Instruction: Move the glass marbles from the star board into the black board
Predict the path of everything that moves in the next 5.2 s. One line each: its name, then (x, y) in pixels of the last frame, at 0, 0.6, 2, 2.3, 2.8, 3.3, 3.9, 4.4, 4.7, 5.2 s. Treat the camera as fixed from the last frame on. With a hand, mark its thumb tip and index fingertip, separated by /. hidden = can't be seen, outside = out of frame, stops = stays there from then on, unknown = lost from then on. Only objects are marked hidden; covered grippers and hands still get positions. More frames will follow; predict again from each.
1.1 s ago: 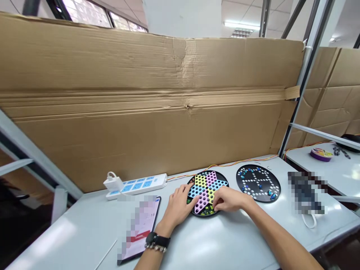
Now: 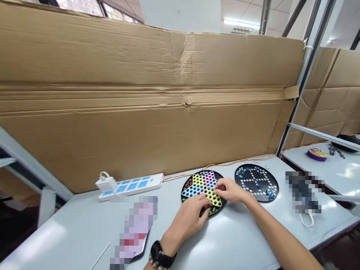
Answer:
bunch of yellow glass marbles: (212, 211) (212, 211) (212, 211) (212, 211) (210, 200) (216, 193) (223, 185) stops
left hand: (208, 210)/(212, 209) (203, 210)/(208, 211) (199, 211)/(206, 213) (200, 210)/(206, 215) (209, 193)/(212, 192) (208, 195)/(214, 190) (204, 209)/(211, 214) (204, 209)/(206, 217) (206, 201)/(206, 205) (209, 199)/(212, 202)
right hand: (215, 192)/(215, 195) (213, 194)/(215, 198) (210, 192)/(212, 195) (210, 192)/(213, 196) (205, 179)/(204, 198) unknown

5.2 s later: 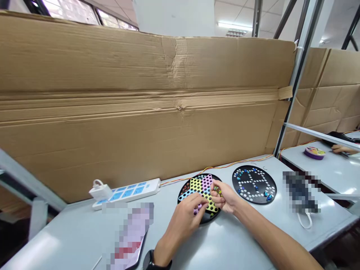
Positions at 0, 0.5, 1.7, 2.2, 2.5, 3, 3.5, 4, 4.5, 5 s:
bunch of yellow glass marbles: (217, 191) (220, 188) (218, 191) (217, 192) (213, 199) (210, 202) hidden hidden hidden hidden
left hand: (207, 204)/(210, 207) (209, 216)/(215, 219) (198, 216)/(204, 219) (203, 213)/(209, 218) (205, 203)/(212, 201) (204, 202)/(211, 198) (179, 197)/(181, 198) (181, 209)/(182, 207) (182, 198)/(186, 195) (184, 200)/(188, 200)
right hand: (212, 180)/(213, 188) (214, 177)/(215, 186) (212, 180)/(212, 189) (211, 180)/(212, 189) (206, 183)/(208, 197) (201, 191)/(207, 203) (240, 173)/(239, 176) (240, 174)/(241, 173) (228, 177)/(228, 175) (225, 179)/(226, 177)

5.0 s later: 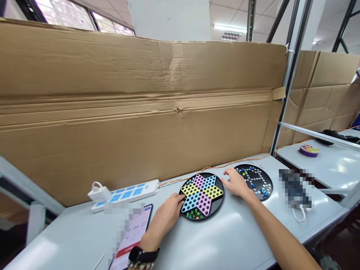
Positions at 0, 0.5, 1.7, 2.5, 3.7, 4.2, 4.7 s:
left hand: (182, 200)/(187, 200) (186, 207)/(186, 212) unknown
right hand: (223, 178)/(223, 176) (222, 180)/(222, 178) (219, 183)/(220, 182) (209, 176)/(210, 185) (212, 178)/(211, 186) stops

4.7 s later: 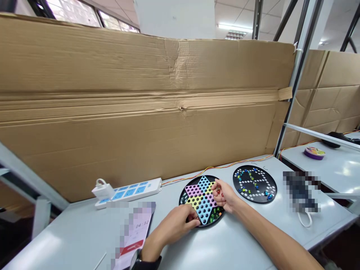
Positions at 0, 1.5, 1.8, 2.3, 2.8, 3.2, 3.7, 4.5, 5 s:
bunch of red glass marbles: (219, 191) hidden hidden hidden hidden hidden hidden (249, 178) (249, 178)
left hand: (197, 222)/(195, 225) (185, 190)/(190, 186) (181, 201)/(182, 198) (182, 205)/(182, 208) (184, 202)/(182, 206) (186, 198)/(183, 208) (188, 201)/(184, 211) (186, 189)/(180, 203) (208, 198)/(206, 209)
right hand: (216, 180)/(213, 188) (221, 173)/(223, 181) (244, 172)/(245, 174) (239, 174)/(242, 172) (236, 174)/(239, 173) (236, 174)/(238, 173) (235, 175)/(238, 174) (218, 172)/(219, 180) (202, 187)/(204, 209)

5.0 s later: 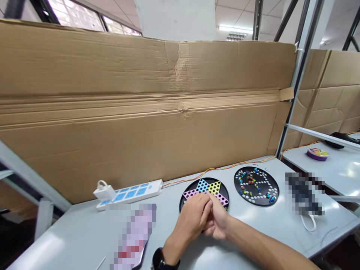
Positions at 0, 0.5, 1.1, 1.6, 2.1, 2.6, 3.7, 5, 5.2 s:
left hand: (209, 200)/(207, 212) (197, 196)/(201, 198) (185, 209)/(188, 206) (184, 206)/(188, 204) (211, 203)/(219, 198) (220, 223)/(225, 215) (209, 222)/(213, 221) stops
right hand: (203, 189)/(205, 212) (207, 188)/(210, 200) (212, 184)/(216, 195) (212, 185)/(215, 196) (207, 187)/(209, 202) (240, 169)/(244, 177) (219, 208)/(221, 211) (215, 194)/(215, 194) (220, 182)/(221, 182)

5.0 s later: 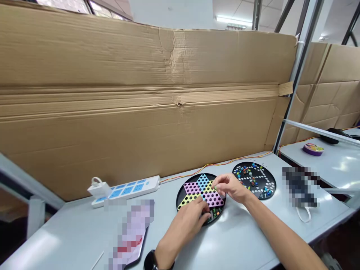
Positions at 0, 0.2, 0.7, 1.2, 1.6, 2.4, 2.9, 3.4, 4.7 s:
bunch of green glass marbles: (215, 214) (215, 214) (215, 214) (213, 198) (224, 189) (216, 199) (225, 183) (224, 184) (222, 187)
left hand: (207, 214)/(208, 216) (207, 214)/(210, 217) (206, 218)/(211, 221) (208, 199)/(212, 198) (207, 214)/(213, 214) (208, 196)/(216, 189) (209, 211)/(222, 211) (210, 211)/(218, 212) (214, 217)/(216, 225)
right hand: (213, 188)/(213, 189) (219, 177)/(219, 177) (216, 178)/(216, 181) (206, 179)/(209, 196) (215, 173)/(217, 184) unknown

